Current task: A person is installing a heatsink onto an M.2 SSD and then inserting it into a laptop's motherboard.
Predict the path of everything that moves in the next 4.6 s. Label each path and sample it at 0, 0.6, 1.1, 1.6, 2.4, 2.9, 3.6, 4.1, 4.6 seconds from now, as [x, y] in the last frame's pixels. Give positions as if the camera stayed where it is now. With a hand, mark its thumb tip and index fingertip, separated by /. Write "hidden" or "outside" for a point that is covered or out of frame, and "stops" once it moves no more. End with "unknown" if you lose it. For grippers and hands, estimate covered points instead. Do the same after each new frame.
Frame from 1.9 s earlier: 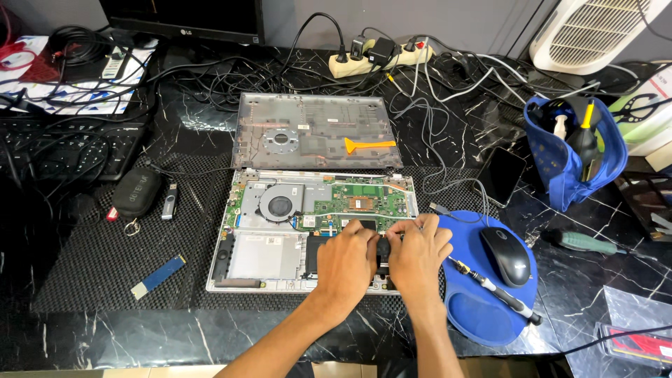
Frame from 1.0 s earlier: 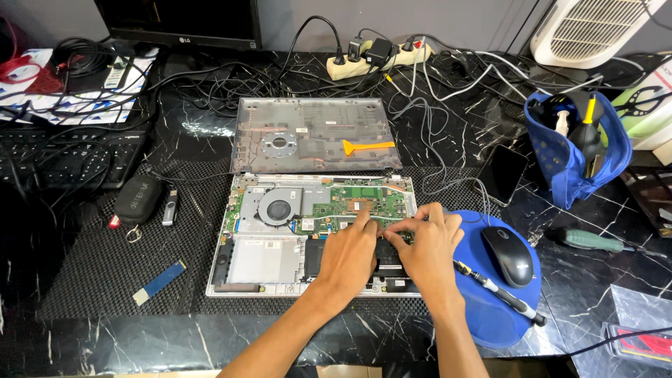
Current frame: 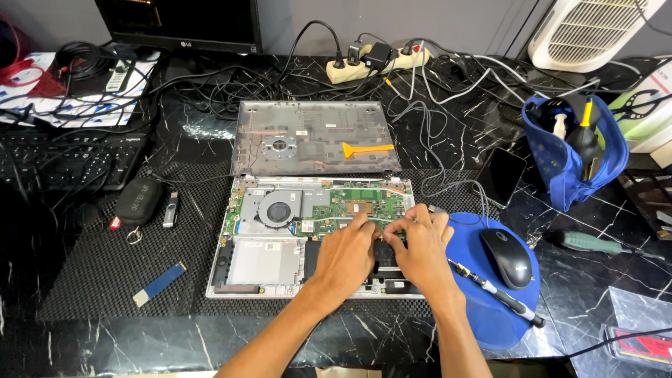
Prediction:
black M.2 SSD with heatsink: hidden hidden [371, 266] [371, 263] [374, 252] [382, 237] [361, 219] [372, 201] [378, 185]
left hand: [368, 236]/[375, 240] [366, 227]/[372, 231] [367, 246]/[368, 242] [369, 270]/[372, 262] [376, 262]/[374, 245] [382, 243]/[380, 227] [364, 228]/[356, 211] [371, 203]/[376, 194] [363, 195]/[380, 180]
right hand: [386, 242]/[389, 243] [387, 239]/[390, 241] [392, 240]/[388, 241] [392, 248]/[392, 246] [400, 239]/[394, 237] [398, 248]/[399, 220] [426, 203]/[424, 194] [398, 201]/[398, 194] [400, 187]/[394, 183]

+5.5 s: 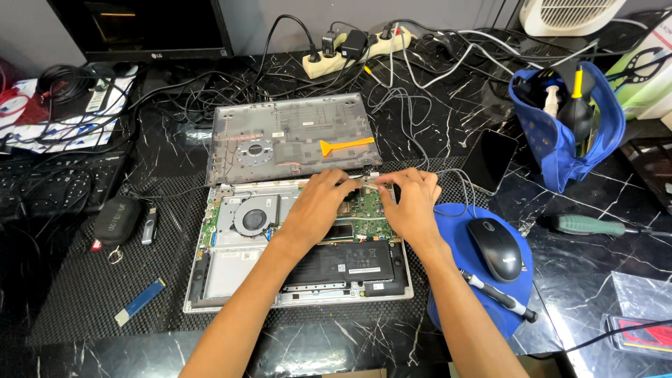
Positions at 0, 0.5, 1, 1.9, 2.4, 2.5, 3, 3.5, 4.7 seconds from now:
black M.2 SSD with heatsink: [355, 194] [356, 193] [356, 193] [356, 192] [355, 194] [356, 193] [357, 193] [356, 191] [341, 193]
black and silver precision screwdriver: [491, 293] [491, 293] [491, 293] [491, 293] [491, 293] [491, 293] [491, 293] [491, 293] [443, 266]
left hand: [343, 204]/[357, 190] [345, 195]/[357, 192] [340, 194]/[354, 191] [338, 194]/[358, 191] [340, 196]/[358, 192] [341, 196]/[359, 192] [342, 195]/[362, 190] [347, 198]/[361, 190] [432, 254]/[437, 251]
right hand: [381, 190]/[377, 185] [381, 191]/[378, 186] [381, 191]/[377, 188] [381, 193]/[378, 190] [380, 192]/[376, 191] [379, 192]/[376, 191] [380, 192]/[376, 191] [389, 190]/[379, 180] [443, 256]/[438, 246]

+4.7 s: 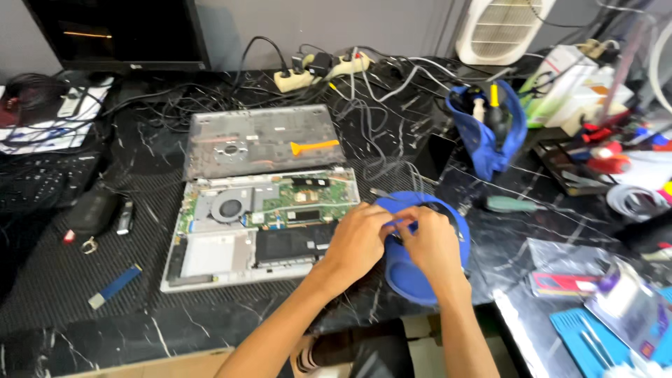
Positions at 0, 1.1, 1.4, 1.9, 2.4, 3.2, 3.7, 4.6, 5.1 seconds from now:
black and silver precision screwdriver: [400, 237] [393, 228] [365, 221] [348, 176] [320, 140] [318, 138] [312, 141] [326, 143] [326, 143]
left hand: [390, 225]/[394, 223] [353, 207]/[359, 203] [328, 204]/[328, 191] [294, 195]/[292, 180] [315, 204]/[301, 188] [314, 198]/[304, 185] [310, 196]/[303, 182] [291, 181]/[286, 173] [289, 176]/[288, 173]
right hand: [399, 228]/[395, 220] [380, 236]/[396, 231] [352, 230]/[363, 220] [340, 184]/[347, 172] [321, 132]/[330, 123] [317, 126]/[327, 107] [309, 134]/[317, 113] [336, 125]/[345, 109] [334, 126]/[344, 109]

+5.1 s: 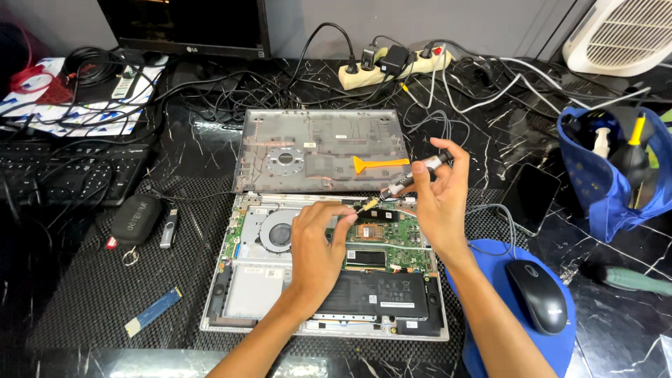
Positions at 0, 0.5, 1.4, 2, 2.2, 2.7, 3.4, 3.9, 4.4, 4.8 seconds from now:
black and silver precision screwdriver: [405, 182] [404, 181] [408, 181] [410, 181] [409, 181] [411, 181] [389, 175] [375, 184] [372, 188] [365, 189]
left hand: [354, 219]/[354, 214] [348, 212]/[348, 210] [340, 210]/[342, 211] [344, 212]/[344, 211] [347, 213]/[346, 211] [351, 215]/[349, 209] [386, 253]/[362, 224] [380, 251]/[362, 226] stops
right hand: [420, 164]/[436, 141] [416, 167]/[434, 154] [422, 168]/[440, 156] [416, 170]/[438, 157] [417, 170]/[439, 160] [414, 174]/[439, 157] [387, 173]/[401, 145] [374, 181]/[381, 155] [370, 184]/[377, 159] [362, 186]/[365, 161]

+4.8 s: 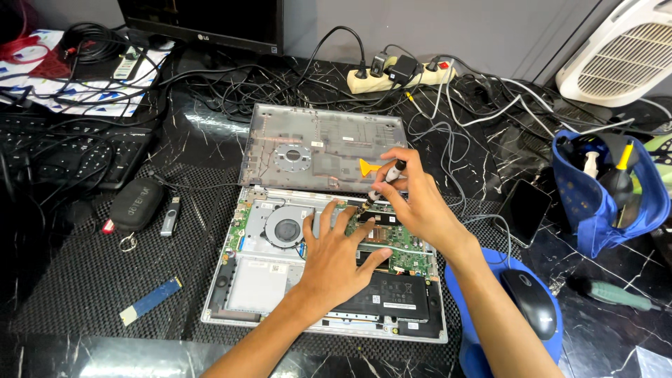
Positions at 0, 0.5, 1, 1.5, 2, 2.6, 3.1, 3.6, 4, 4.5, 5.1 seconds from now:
black and silver precision screwdriver: [381, 188] [377, 187] [375, 183] [371, 189] [370, 183] [368, 189] [363, 185] [358, 192] [372, 197] [499, 289] [499, 308]
left hand: [388, 250]/[372, 226] [390, 251]/[369, 227] [392, 251]/[370, 226] [390, 251]/[370, 225] [391, 250]/[372, 225] [389, 250]/[369, 225] [388, 250]/[370, 224] [353, 241]/[338, 224] [342, 233]/[338, 215] [401, 289]/[397, 276] [396, 296]/[392, 269]
right hand: [378, 185]/[384, 161] [373, 189]/[378, 173] [364, 191]/[369, 173] [365, 193]/[367, 174] [353, 191]/[370, 175] [360, 190]/[364, 177] [349, 192]/[362, 168] [352, 196]/[353, 179] [365, 199]/[369, 180] [484, 280]/[494, 295] [442, 281]/[447, 280]

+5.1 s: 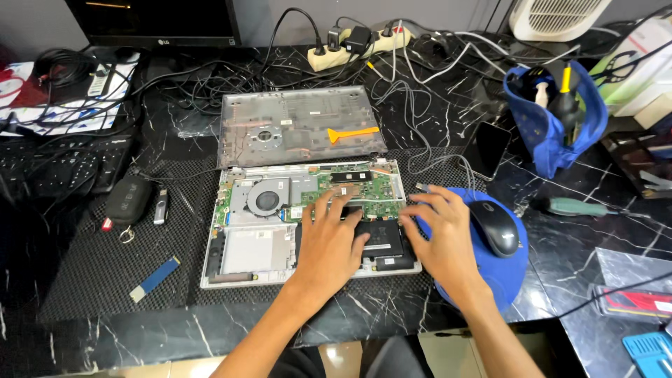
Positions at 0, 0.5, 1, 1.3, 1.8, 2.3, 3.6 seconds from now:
black and silver precision screwdriver: [458, 230] [462, 244] stops
left hand: [366, 235]/[360, 214] [371, 235]/[371, 218] [370, 226]/[366, 221] [369, 225]/[369, 218] [370, 218]/[371, 215] [363, 223]/[369, 218] [365, 225]/[369, 219]
right hand: [406, 216]/[408, 214] [404, 206]/[382, 209] [395, 210]/[375, 212] [395, 213]/[374, 212] [399, 213]/[385, 213] [398, 214]/[383, 214] [402, 219]/[380, 217]

